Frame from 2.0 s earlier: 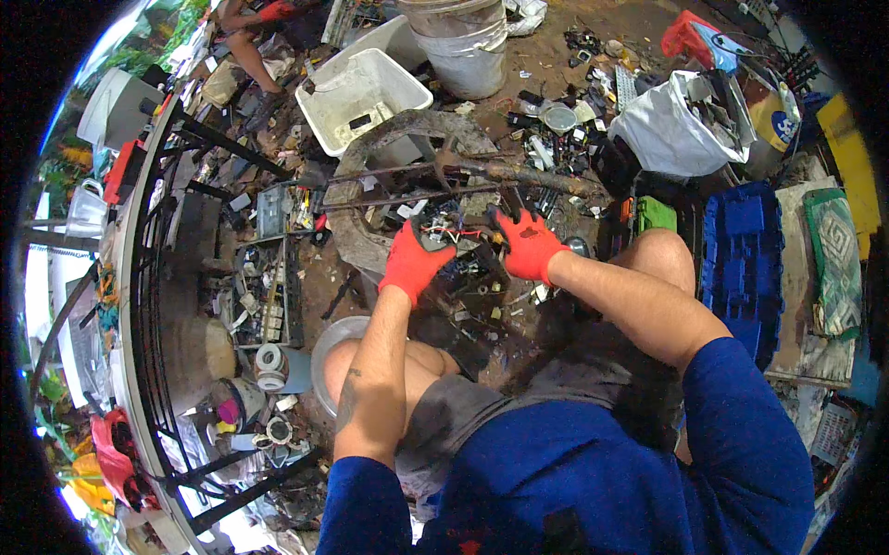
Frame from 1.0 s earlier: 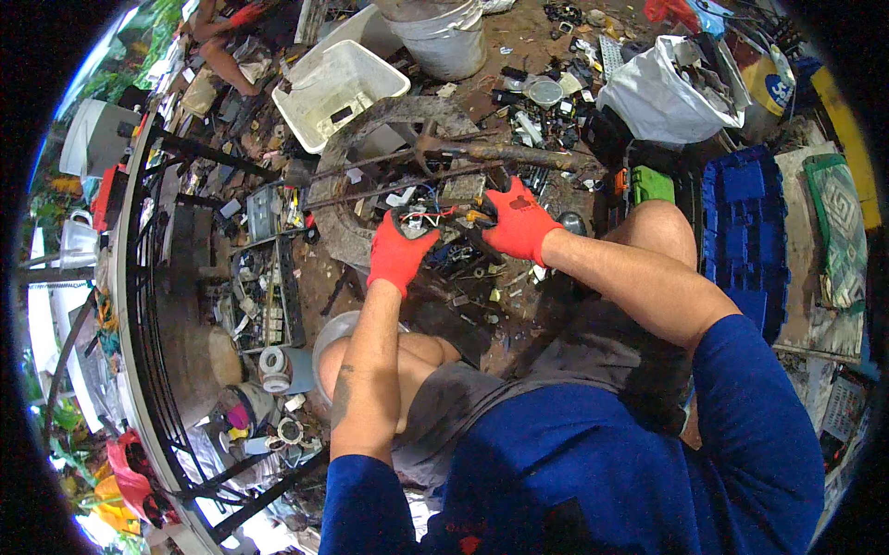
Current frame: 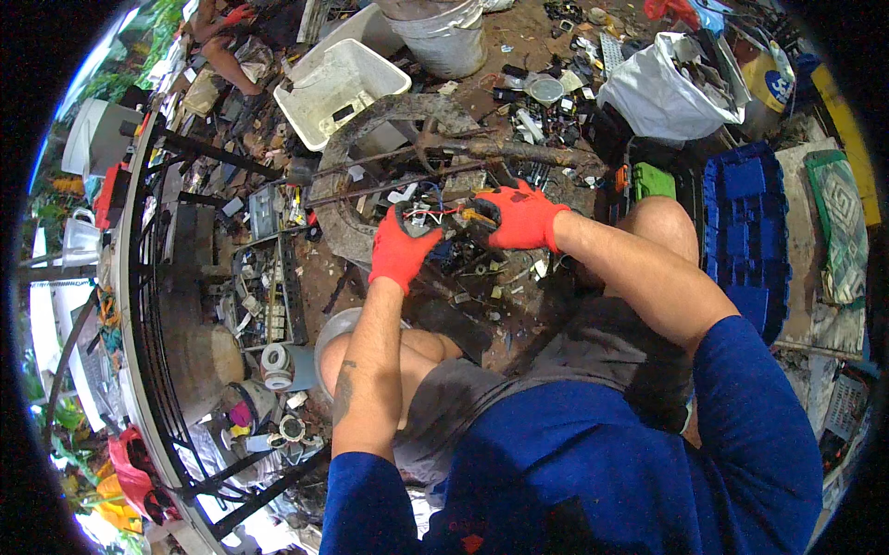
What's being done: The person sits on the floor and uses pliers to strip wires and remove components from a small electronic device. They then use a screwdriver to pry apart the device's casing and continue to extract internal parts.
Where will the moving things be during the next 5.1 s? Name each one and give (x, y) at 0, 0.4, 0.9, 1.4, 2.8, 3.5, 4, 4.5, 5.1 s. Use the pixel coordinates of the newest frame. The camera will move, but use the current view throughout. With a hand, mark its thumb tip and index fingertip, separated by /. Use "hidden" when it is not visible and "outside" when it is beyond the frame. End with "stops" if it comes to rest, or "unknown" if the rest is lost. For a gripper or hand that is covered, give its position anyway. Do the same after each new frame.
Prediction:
small electric motor with wires: (417, 222) (417, 223) (417, 216) (429, 222) (434, 229) (437, 227) (431, 229) (435, 227) (444, 232)
yellow-handled pliers: (469, 211) (468, 216) (472, 214) (479, 211) (489, 216) (493, 228) (492, 197) (495, 202) (504, 204)
left hand: (439, 230)/(407, 206) (438, 235)/(404, 205) (438, 229)/(411, 198) (447, 237)/(410, 195) (451, 244)/(421, 202) (450, 243)/(426, 199) (452, 242)/(423, 204) (453, 242)/(421, 201) (459, 246)/(424, 202)
right hand: (492, 241)/(477, 198) (491, 247)/(471, 214) (494, 244)/(471, 205) (506, 240)/(485, 207) (510, 229)/(505, 195) (506, 239)/(510, 221) (502, 215)/(492, 196) (520, 225)/(497, 189) (533, 229)/(505, 186)

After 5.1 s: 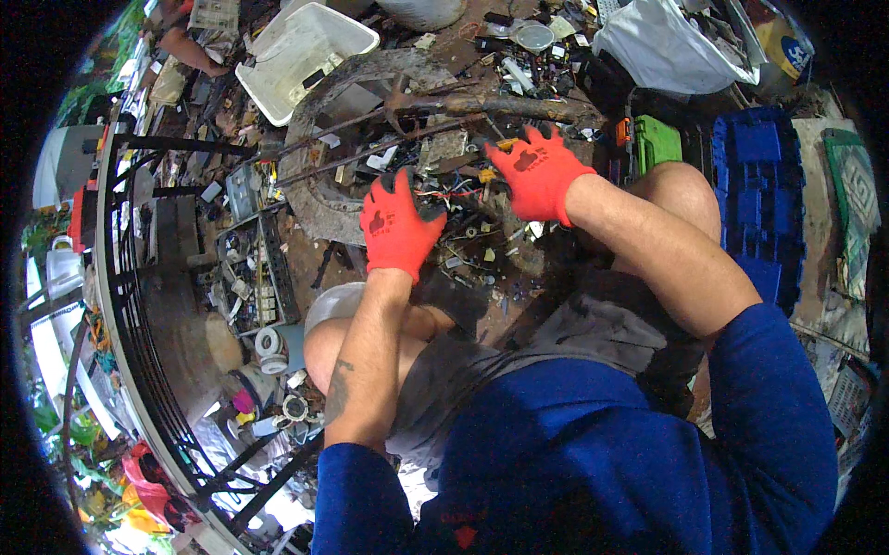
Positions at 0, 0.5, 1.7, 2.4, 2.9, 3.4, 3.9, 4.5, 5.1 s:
right hand: (523, 194)/(490, 145) (521, 205)/(498, 152) (523, 204)/(491, 155) (522, 195)/(485, 149) (510, 202)/(470, 157) (493, 198)/(463, 151) (484, 194)/(478, 169) (486, 188)/(489, 184) (507, 199)/(489, 156)

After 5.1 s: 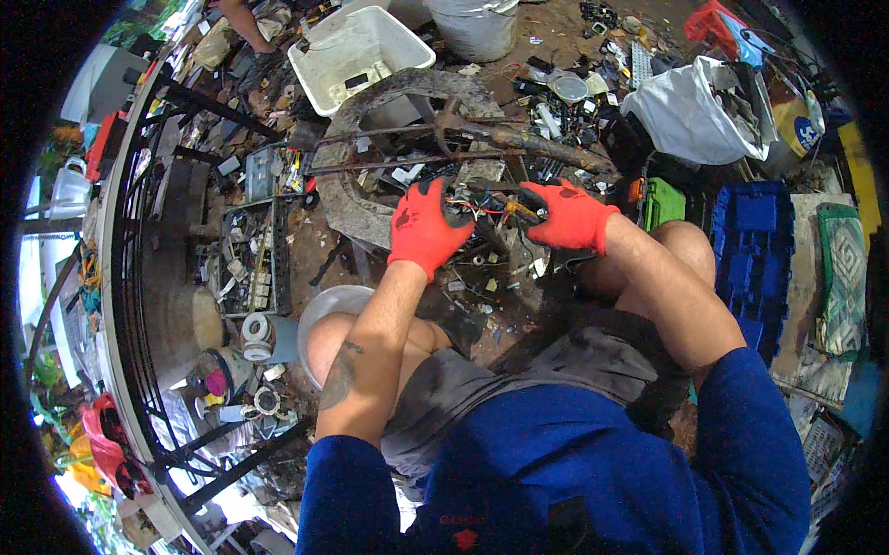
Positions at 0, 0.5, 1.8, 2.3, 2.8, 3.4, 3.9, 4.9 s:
yellow-handled pliers: (511, 203) (513, 204) (518, 205) (517, 207) (513, 208) (515, 205) (521, 163) (516, 206)
right hand: (533, 231)/(522, 189) (534, 229)/(523, 197) (531, 223)/(526, 190) (534, 232)/(523, 194) (533, 232)/(521, 192) (530, 226)/(516, 194) (532, 188)/(524, 155) (519, 222)/(518, 183)

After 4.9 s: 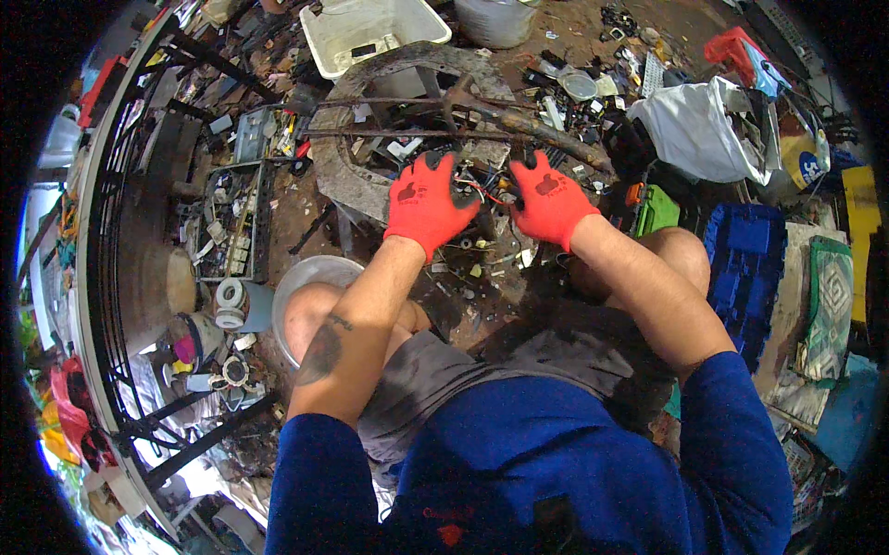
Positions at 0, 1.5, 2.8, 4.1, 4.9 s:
small electric motor with wires: (460, 186) (461, 189) (462, 192) (439, 186) (373, 152)
yellow-handled pliers: (514, 191) (524, 179) (522, 193) (499, 199) (499, 154)
left hand: (474, 202)/(447, 155) (471, 204)/(447, 161) (467, 211)/(451, 157) (447, 206)/(421, 150) (385, 182)/(362, 143)
right hand: (515, 208)/(519, 169) (542, 206)/(535, 169) (541, 211)/(535, 165) (509, 224)/(504, 200) (505, 186)/(499, 182)

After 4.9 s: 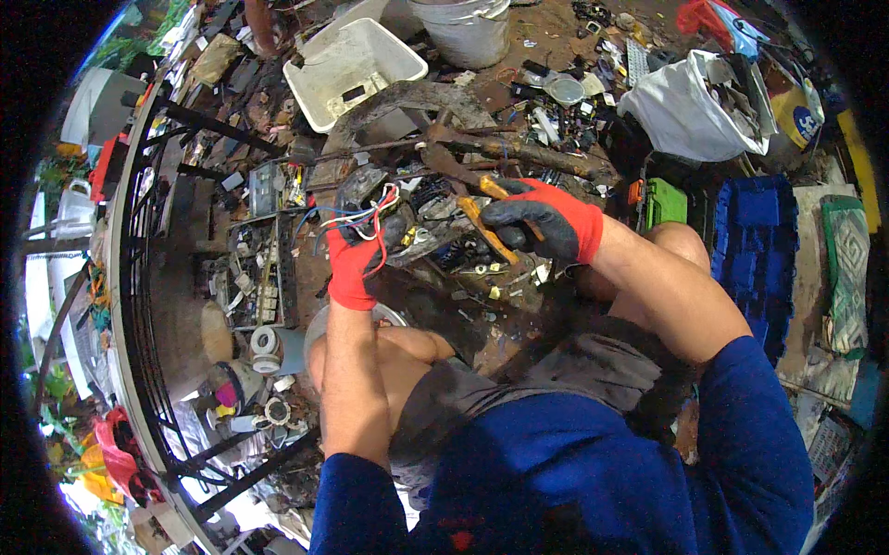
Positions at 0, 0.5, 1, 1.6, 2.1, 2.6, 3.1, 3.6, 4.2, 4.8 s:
small electric motor with wires: (371, 203) (358, 212) (386, 218) (387, 207) (383, 211) (391, 203) (392, 204) (395, 209) (377, 208) (369, 217)
yellow-handled pliers: (475, 193) (452, 209) (467, 218) (473, 205) (459, 190) (453, 195) (477, 171) (478, 169) (467, 179) (451, 190)
left hand: (387, 229)/(359, 196) (372, 239)/(348, 209) (387, 244)/(371, 204) (383, 241)/(368, 200) (416, 226)/(372, 178) (418, 216)/(380, 177) (425, 221)/(385, 176) (426, 222)/(390, 180) (395, 209)/(369, 171) (397, 220)/(359, 180)
right hand: (486, 223)/(481, 219) (485, 244)/(457, 225) (496, 253)/(477, 245) (498, 246)/(478, 231) (481, 223)/(458, 173) (474, 236)/(463, 168) (462, 228)/(464, 157) (470, 223)/(469, 160) (472, 213)/(469, 162) (461, 223)/(459, 172)

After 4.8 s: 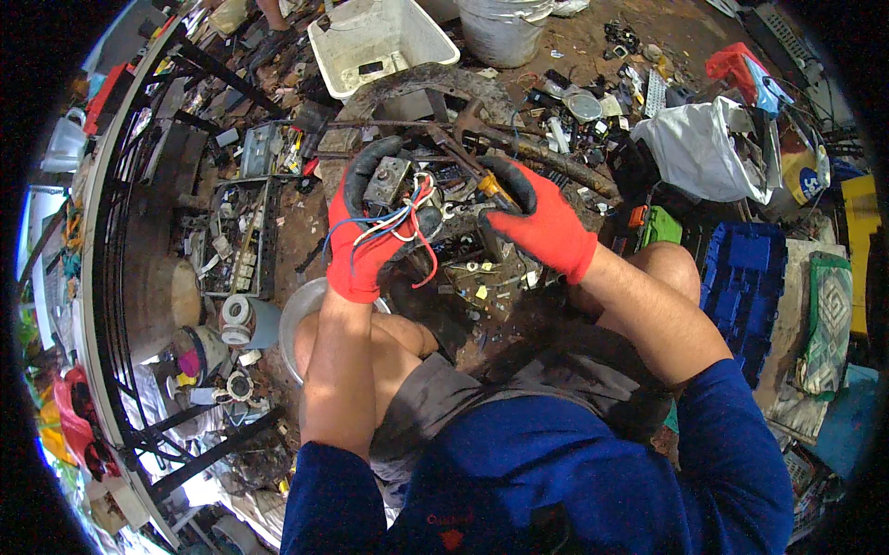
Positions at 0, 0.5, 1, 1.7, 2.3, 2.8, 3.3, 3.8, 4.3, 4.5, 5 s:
small electric motor with wires: (394, 190) (425, 214) (449, 196) (444, 196) (453, 196) (423, 205) (404, 207) (407, 208) (407, 202) (409, 199) (392, 194)
yellow-handled pliers: (482, 179) (473, 190) (498, 189) (490, 184) (495, 179) (480, 189) (480, 198) (479, 199) (481, 195) (484, 194) (502, 181)
left hand: (424, 199)/(391, 148) (396, 206)/(404, 165) (441, 203)/(447, 168) (430, 198)/(416, 152) (415, 190)/(420, 147) (374, 175)/(403, 155) (349, 173)/(384, 147) (357, 171)/(391, 150) (360, 166)/(399, 152) (363, 164)/(401, 150) (338, 156)/(379, 139)
right hand: (488, 214)/(492, 163) (472, 235)/(462, 181) (490, 207)/(473, 187) (474, 231)/(479, 172) (479, 232)/(477, 171) (474, 239)/(467, 178) (473, 241)/(466, 178) (476, 242)/(465, 186) (472, 238)/(466, 178) (474, 233)/(470, 173) (498, 213)/(486, 192)

